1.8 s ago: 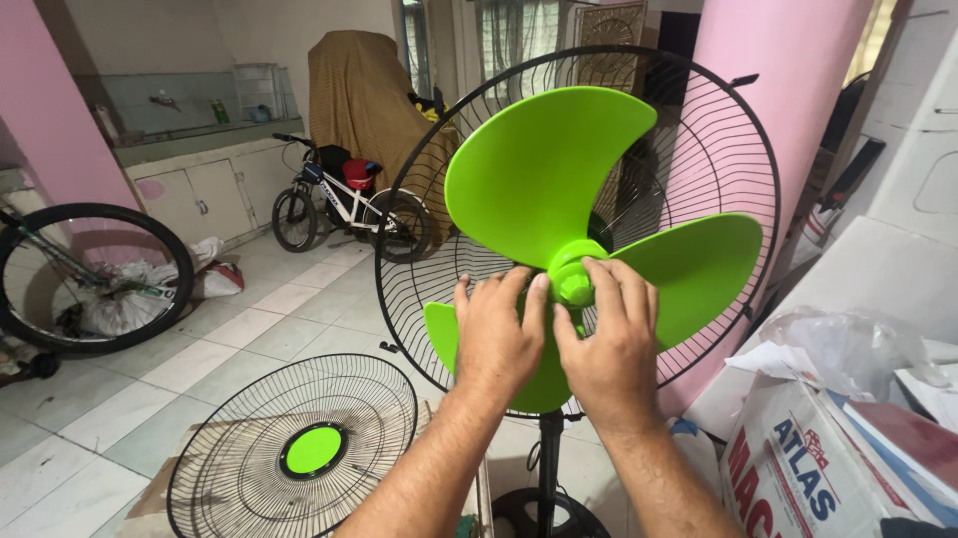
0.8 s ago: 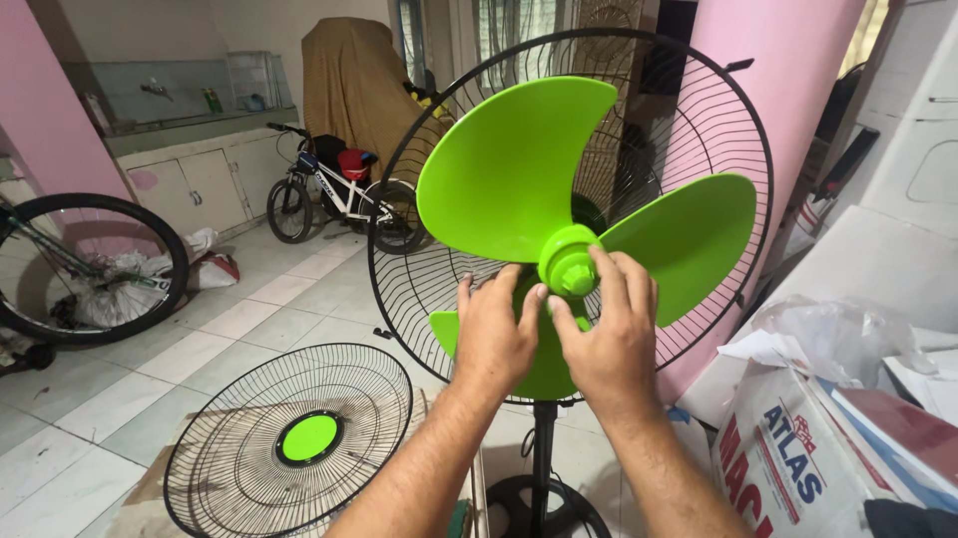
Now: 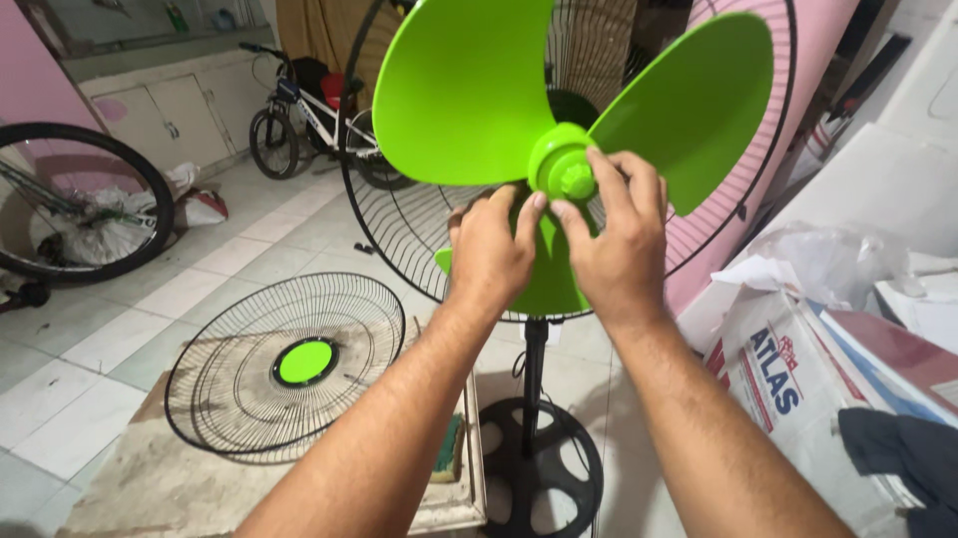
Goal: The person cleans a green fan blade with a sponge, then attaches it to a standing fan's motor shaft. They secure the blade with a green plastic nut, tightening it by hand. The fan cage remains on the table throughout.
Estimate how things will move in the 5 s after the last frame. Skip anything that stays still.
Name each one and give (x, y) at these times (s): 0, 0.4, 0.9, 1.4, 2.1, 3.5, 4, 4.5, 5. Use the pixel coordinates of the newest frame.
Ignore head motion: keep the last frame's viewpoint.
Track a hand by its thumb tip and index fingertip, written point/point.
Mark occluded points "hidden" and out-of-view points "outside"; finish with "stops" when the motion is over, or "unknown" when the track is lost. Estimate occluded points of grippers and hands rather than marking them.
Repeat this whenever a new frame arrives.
right hand: (561, 210)/(591, 154) (571, 206)/(585, 151) (564, 203)/(601, 162) (568, 208)/(597, 188) (557, 202)/(580, 175) (559, 192)/(577, 164) (563, 187)/(585, 169) (554, 198)/(569, 171) (562, 196)/(571, 169)

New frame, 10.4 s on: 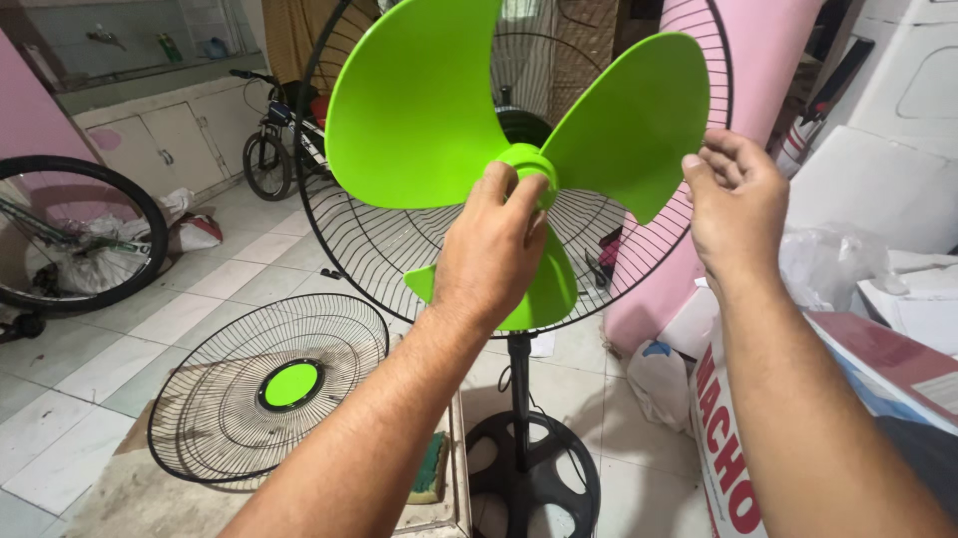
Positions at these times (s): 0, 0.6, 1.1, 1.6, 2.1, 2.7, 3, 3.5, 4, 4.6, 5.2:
left hand: (544, 226)/(539, 186) (536, 235)/(552, 189) (534, 230)/(544, 185) (534, 220)/(512, 190) (533, 222)/(508, 168) (523, 232)/(528, 186) (522, 237)/(536, 179) (525, 237)/(524, 185) (530, 218)/(497, 191) (515, 242)/(519, 187) (525, 227)/(491, 212)
right hand: (690, 163)/(706, 141) (691, 169)/(704, 160) (686, 171)/(693, 167) (686, 174)/(690, 172) stops

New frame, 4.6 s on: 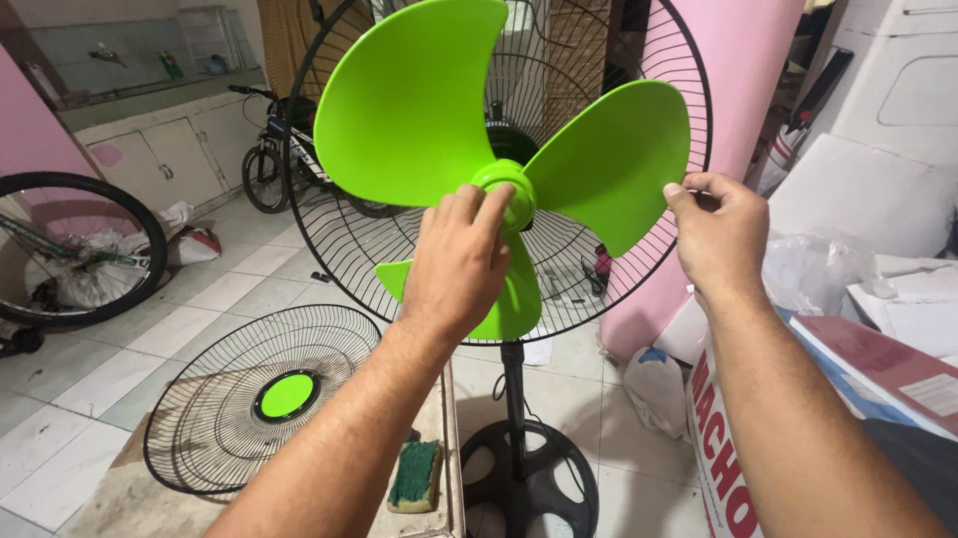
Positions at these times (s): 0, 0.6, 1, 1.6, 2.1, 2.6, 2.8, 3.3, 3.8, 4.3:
left hand: (502, 251)/(505, 198) (513, 237)/(480, 222) (517, 228)/(479, 200) (506, 233)/(499, 197) (473, 212)/(444, 194) (431, 241)/(421, 226) (457, 271)/(438, 239) (423, 221)/(433, 210) (449, 195)/(468, 201) (450, 192)/(471, 199)
right hand: (672, 188)/(678, 186) (672, 187)/(678, 187) (671, 189)/(677, 189) (671, 188)/(677, 188) (674, 188)/(679, 187) (687, 216)/(711, 189) (631, 229)/(635, 215) (509, 228)/(518, 242) (506, 197)/(506, 242) (508, 195)/(499, 234)

